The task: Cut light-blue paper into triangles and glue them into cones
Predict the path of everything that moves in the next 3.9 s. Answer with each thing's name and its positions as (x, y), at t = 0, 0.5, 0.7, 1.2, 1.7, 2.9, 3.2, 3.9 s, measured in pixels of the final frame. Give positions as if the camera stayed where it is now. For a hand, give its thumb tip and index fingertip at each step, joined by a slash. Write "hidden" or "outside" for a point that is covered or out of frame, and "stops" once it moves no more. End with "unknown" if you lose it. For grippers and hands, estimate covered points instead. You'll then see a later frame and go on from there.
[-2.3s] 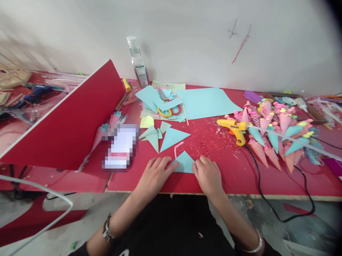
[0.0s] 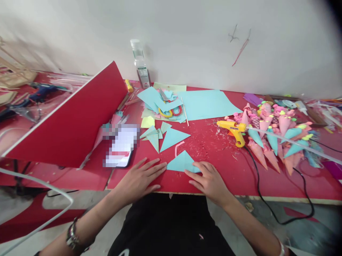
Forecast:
light-blue folded paper: (183, 163) (185, 163) (185, 163) (186, 163) (185, 163) (181, 145) (180, 127) (187, 123)
left hand: (160, 186)/(168, 168) (160, 186)/(168, 168) (161, 186)/(168, 168) (174, 170)/(173, 156) (179, 171)/(183, 154) (180, 148)/(180, 140) (179, 130)/(177, 123) (167, 132)/(162, 122)
right hand: (191, 180)/(185, 171) (204, 181)/(198, 172) (212, 183)/(204, 174) (193, 172)/(195, 156) (197, 166)/(191, 166) (188, 148)/(190, 153) (191, 131)/(192, 126) (189, 128)/(187, 134)

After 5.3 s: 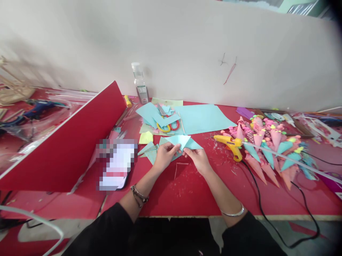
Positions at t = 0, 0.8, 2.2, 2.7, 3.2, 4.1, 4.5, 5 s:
left hand: (180, 145)/(179, 152) (185, 155)/(182, 154) (183, 153)/(178, 156) (181, 148)/(176, 157) (179, 147)/(176, 154) (179, 146)/(174, 156) (176, 143)/(174, 154) (180, 148)/(176, 155)
right hand: (185, 148)/(184, 151) (179, 156)/(177, 151) (185, 149)/(186, 151) (187, 147)/(187, 152) (188, 146)/(191, 153) (181, 152)/(181, 155) (182, 154)/(180, 155) (183, 151)/(182, 157)

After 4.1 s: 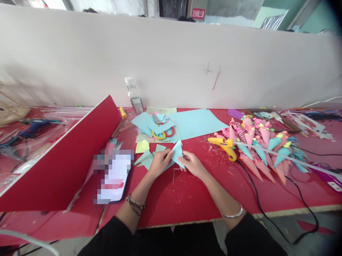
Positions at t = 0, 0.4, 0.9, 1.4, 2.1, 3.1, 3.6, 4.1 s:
right hand: (177, 158)/(177, 160) (178, 159)/(176, 160) (179, 156)/(179, 162) (177, 158)/(176, 164) (178, 158)/(179, 167) (180, 155)/(177, 159) (179, 173)/(175, 156) (182, 163)/(177, 159)

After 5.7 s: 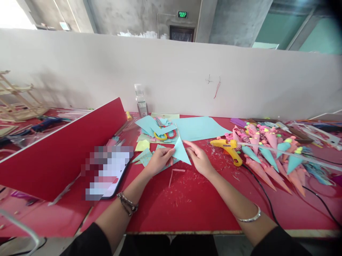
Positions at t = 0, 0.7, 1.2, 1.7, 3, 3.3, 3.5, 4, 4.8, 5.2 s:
light-blue folded paper: (181, 151) (183, 151) (184, 150) (183, 150) (175, 161) (180, 146) (176, 144) stops
light-blue folded paper: (170, 161) (170, 161) (170, 161) (170, 161) (170, 161) (170, 161) (170, 161) (172, 154) (201, 209) (192, 214)
left hand: (176, 149)/(172, 164) (182, 156)/(182, 168) (183, 157)/(181, 167) (184, 158)/(183, 166) (137, 132)/(142, 145) unknown
right hand: (187, 149)/(181, 143) (184, 152)/(187, 155) (184, 153)/(183, 153) (183, 153)/(186, 163) (177, 163)/(181, 172) (186, 149)/(183, 154) (189, 147)/(186, 141) (179, 162)/(175, 149) (209, 188)/(206, 196) (213, 224)/(195, 210)

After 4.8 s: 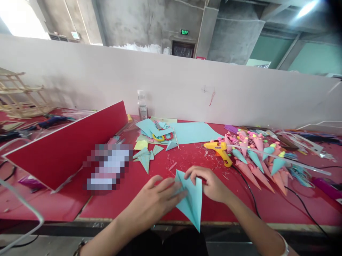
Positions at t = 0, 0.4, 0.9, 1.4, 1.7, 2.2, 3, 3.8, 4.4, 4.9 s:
light-blue folded paper: (190, 198) (183, 202) (180, 188) (176, 186) (176, 185) (176, 185) (176, 186) (175, 185) (179, 187) (179, 195)
left hand: (176, 203)/(188, 192) (168, 212)/(177, 202) (170, 210)/(173, 207) (169, 198)/(164, 207) (169, 196)/(163, 205) (167, 195)/(165, 202) (160, 205)/(174, 191) stops
right hand: (199, 182)/(195, 188) (201, 216)/(186, 202) (192, 205)/(189, 210) (186, 190)/(190, 198) (189, 188)/(190, 195) (191, 186)/(190, 193) (190, 186)/(190, 192) (180, 213)/(171, 206) (206, 213)/(198, 203) (214, 211)/(206, 202)

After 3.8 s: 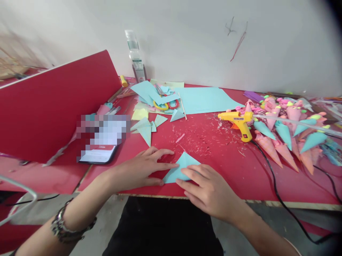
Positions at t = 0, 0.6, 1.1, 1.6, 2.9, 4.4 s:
light-blue folded paper: (182, 169) (187, 170) (187, 171) (180, 183) (178, 178) (177, 145)
left hand: (162, 179)/(179, 167) (161, 180)/(179, 165) (162, 181)/(179, 166) (170, 198)/(180, 168) (163, 181)/(147, 197) (180, 148)/(179, 147)
right hand: (186, 190)/(176, 182) (216, 190)/(206, 180) (226, 189)/(215, 179) (186, 199)/(179, 185) (214, 160)/(211, 166) (187, 141)/(186, 147)

